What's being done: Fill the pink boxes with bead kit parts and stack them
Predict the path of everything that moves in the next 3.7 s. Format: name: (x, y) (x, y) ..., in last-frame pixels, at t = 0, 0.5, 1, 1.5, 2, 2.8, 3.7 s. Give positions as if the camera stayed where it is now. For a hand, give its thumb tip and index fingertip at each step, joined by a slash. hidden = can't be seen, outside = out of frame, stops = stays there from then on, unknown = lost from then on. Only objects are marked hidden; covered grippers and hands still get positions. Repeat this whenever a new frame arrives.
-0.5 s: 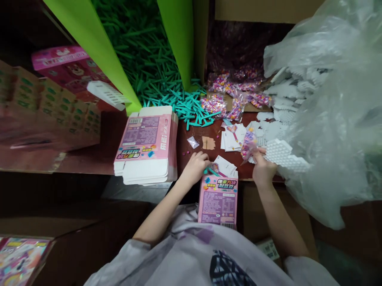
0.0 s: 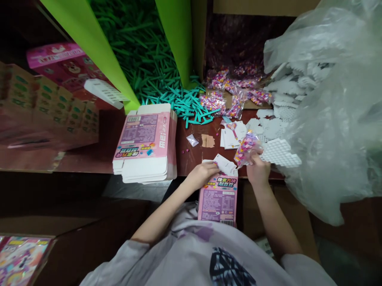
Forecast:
pink bead kit box: (218, 199) (218, 199) (219, 199) (219, 200) (222, 203) (219, 210) (219, 210)
white plastic pegboards: (279, 153) (244, 150) (237, 159) (229, 169) (226, 188) (226, 188) hidden
bag of colorful beads: (247, 149) (210, 156) hidden hidden hidden hidden hidden
left hand: (217, 174)/(221, 173) (214, 155)/(210, 152) (216, 173)/(214, 176) (224, 166)/(231, 162) (207, 184)/(211, 175) (206, 193)/(213, 195) (217, 184)/(217, 181)
right hand: (250, 150)/(254, 155) (236, 154)/(231, 156) (233, 165)/(226, 169) (231, 172)/(233, 167) (242, 182)/(233, 176) (247, 192)/(232, 183) (235, 185)/(232, 184)

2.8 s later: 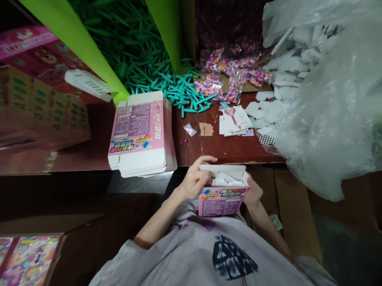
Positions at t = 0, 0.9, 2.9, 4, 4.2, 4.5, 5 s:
pink bead kit box: (138, 130) (138, 130) (138, 130) (186, 139) (196, 144) (207, 149) (223, 164)
left hand: (208, 181)/(214, 183) (218, 171)/(217, 168) unknown
right hand: (249, 177)/(233, 170) (236, 171)/(234, 171) (192, 134)/(196, 124) (183, 150)/(202, 122) (203, 154)/(214, 135) (208, 168)/(230, 145) (220, 178)/(235, 160)

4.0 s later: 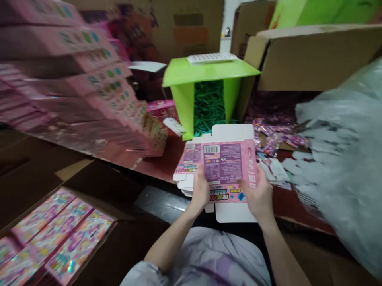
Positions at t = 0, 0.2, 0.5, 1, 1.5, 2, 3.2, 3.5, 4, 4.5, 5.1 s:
pink bead kit box: (228, 172) (234, 180) (244, 188) (258, 208) (246, 230) (243, 234) (244, 220) (247, 225) stops
white instruction card: (273, 169) (273, 169) (273, 169) (273, 169) (273, 169) (273, 169) (273, 167) (275, 168) (282, 163) (273, 170) hidden
right hand: (238, 177)/(252, 162) (249, 186)/(258, 175) (249, 201)/(271, 189) (260, 215)/(275, 204) (268, 223)/(262, 217) (271, 209)/(266, 214) (280, 172)/(288, 169) (277, 171)/(287, 171) (295, 171)/(292, 172) (284, 190)/(275, 182) (295, 153)/(298, 153)

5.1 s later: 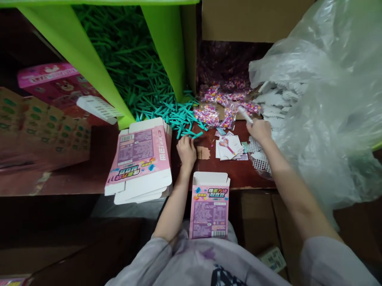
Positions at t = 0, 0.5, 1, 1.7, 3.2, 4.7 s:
pink bead kit box: (209, 210) (209, 210) (209, 210) (211, 214) (210, 222) (211, 236)
white plastic pegboards: (245, 115) (231, 114) (254, 171) (249, 169) hidden hidden
bag of colorful beads: (229, 117) (229, 114) (235, 167) (232, 159) hidden hidden
teal plastic tool: hidden hidden (212, 175) (217, 186) hidden hidden
left hand: (193, 140)/(194, 140) (191, 153)/(192, 153) (205, 181)/(207, 184) (212, 177)/(215, 173) (214, 197)/(209, 202) (206, 229)/(206, 223)
right hand: (248, 124)/(251, 124) (230, 117)/(232, 119) (245, 174)/(247, 172) (243, 170)/(246, 164) (228, 188)/(227, 190) (228, 232)/(228, 226)

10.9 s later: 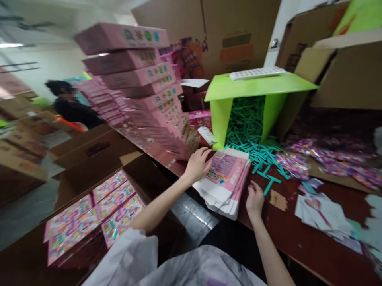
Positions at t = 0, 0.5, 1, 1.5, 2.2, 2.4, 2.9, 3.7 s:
pink bead kit box: (225, 173) (224, 170) (269, 180) (291, 257) (273, 262) (272, 262) outside (275, 272)
white instruction card: (321, 213) (321, 213) (321, 213) (321, 213) (321, 213) (321, 213) (323, 210) (330, 217)
left hand: (211, 163)/(211, 151) (219, 173)/(208, 163) (233, 177)/(246, 178) (279, 236)/(270, 205) (272, 221)/(271, 220) (273, 225)/(272, 225) outside outside
right hand: (249, 184)/(249, 180) (236, 180)/(241, 175) (280, 209)/(299, 200) (309, 273)/(303, 249) (304, 247)/(302, 244) (301, 249)/(299, 251) (336, 219)/(356, 222) (363, 226)/(361, 221)

